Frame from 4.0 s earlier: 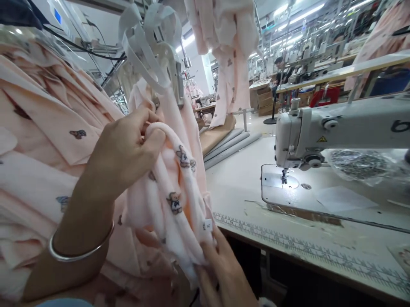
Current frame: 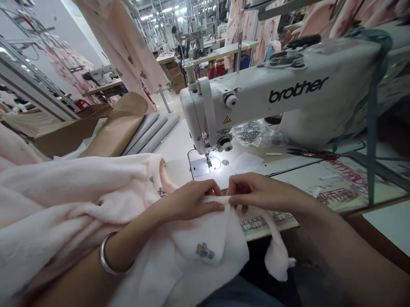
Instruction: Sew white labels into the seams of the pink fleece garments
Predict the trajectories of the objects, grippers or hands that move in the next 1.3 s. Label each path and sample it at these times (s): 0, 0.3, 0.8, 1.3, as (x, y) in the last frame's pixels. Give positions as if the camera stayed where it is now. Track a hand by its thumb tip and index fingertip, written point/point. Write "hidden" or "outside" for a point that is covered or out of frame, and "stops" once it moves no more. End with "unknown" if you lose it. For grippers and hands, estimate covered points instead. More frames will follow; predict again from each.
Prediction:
pink fleece garment with bear print: (125, 213) (129, 210) (132, 206) (127, 213)
right hand: (232, 202)/(235, 202) (233, 201)/(237, 199) (236, 196)/(230, 192) (229, 201)/(232, 207)

